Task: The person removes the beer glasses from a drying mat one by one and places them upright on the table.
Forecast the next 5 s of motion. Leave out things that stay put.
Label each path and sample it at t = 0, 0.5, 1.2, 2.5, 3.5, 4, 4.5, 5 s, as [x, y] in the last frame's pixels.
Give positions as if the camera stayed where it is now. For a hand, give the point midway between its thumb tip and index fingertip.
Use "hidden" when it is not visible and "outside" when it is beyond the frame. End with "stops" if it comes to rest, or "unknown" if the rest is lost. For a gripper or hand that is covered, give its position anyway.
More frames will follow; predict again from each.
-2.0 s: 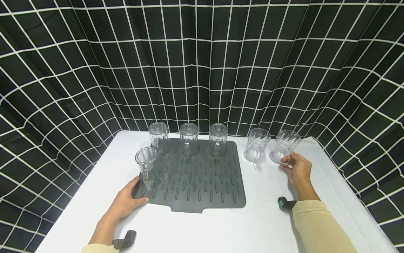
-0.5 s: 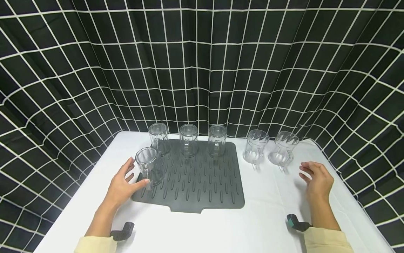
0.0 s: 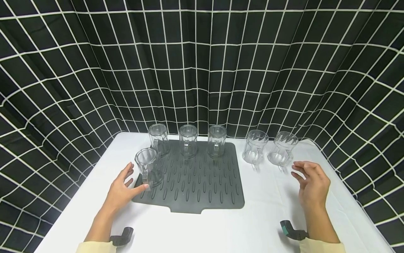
left hand: [142, 173] [144, 180] [144, 185] [144, 190] stops
right hand: [308, 164] [300, 161] [281, 159] [213, 157] [165, 171] [157, 175] [147, 180] [152, 179]

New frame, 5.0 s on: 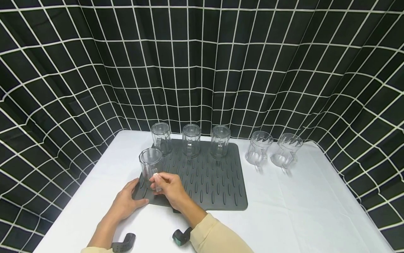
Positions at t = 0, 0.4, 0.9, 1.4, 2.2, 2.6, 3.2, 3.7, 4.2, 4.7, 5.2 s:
clear glass beer mug: [153, 167] [164, 165] [191, 158] [210, 156] [226, 155] [231, 161] [230, 165] [225, 169] [221, 172] [216, 175] [214, 169]
left hand: [146, 189] [146, 189] [146, 189] [146, 189] [146, 189] [147, 189] [164, 169] [195, 168] [206, 171] [204, 174] [202, 172]
right hand: [155, 179] [167, 177] [193, 171] [212, 172] [232, 177] [228, 184] [225, 190] [221, 196] [217, 201] [220, 197] [226, 189]

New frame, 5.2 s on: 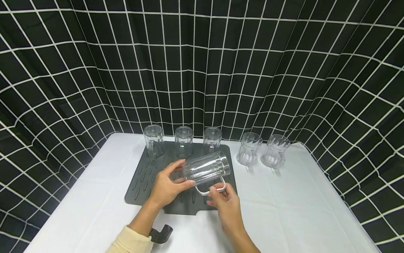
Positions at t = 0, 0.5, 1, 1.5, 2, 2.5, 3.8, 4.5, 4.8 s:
clear glass beer mug: [206, 169] [204, 169] [206, 169] [211, 167] [228, 157] [238, 154] [282, 145] [317, 137] [321, 139]
left hand: [194, 171] [196, 176] [200, 179] [190, 175] [167, 172] [153, 175] [143, 188] unknown
right hand: [217, 187] [219, 183] [212, 186] [217, 186] [233, 177] [244, 173] [289, 161] [332, 149] [334, 150]

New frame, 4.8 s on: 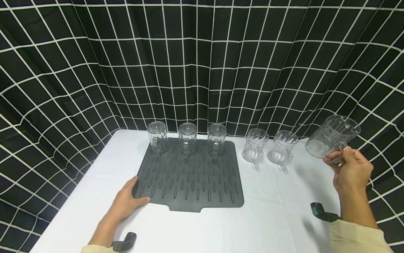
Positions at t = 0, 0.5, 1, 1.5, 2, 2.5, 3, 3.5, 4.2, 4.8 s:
clear glass beer mug: [332, 137] [322, 141] [314, 149] [310, 152] stops
right hand: [347, 148] [336, 152] [328, 155] [324, 159] [324, 160] [338, 159] [347, 151] [342, 146] [319, 146] [282, 141]

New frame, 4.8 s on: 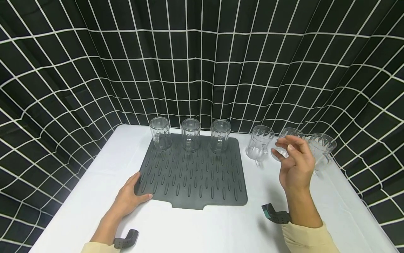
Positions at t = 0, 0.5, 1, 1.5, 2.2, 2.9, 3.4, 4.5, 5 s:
clear glass beer mug: [220, 136] [220, 136] [220, 136] [220, 136] [220, 136] [221, 137] [228, 138] [241, 144] [241, 145]
right hand: [290, 140] [270, 136] [246, 137] [234, 139] [223, 141] [221, 146] [227, 149] [240, 161] [245, 161]

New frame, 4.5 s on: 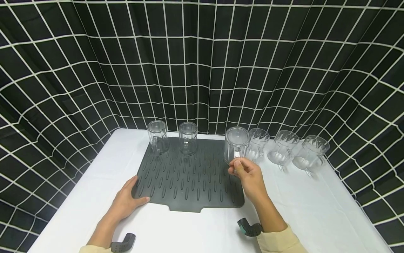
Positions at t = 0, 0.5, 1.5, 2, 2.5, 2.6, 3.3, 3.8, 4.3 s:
clear glass beer mug: [237, 145] [237, 147] [242, 150] [245, 151] [242, 154] [241, 154] [234, 159] [224, 165] [217, 163]
left hand: [146, 187] [146, 187] [146, 187] [150, 176] [171, 160] [175, 159] [198, 158] [207, 160] [206, 163]
right hand: [236, 163] [241, 162] [238, 169] [238, 171] [234, 174] [233, 175] [226, 180] [218, 189] [234, 177]

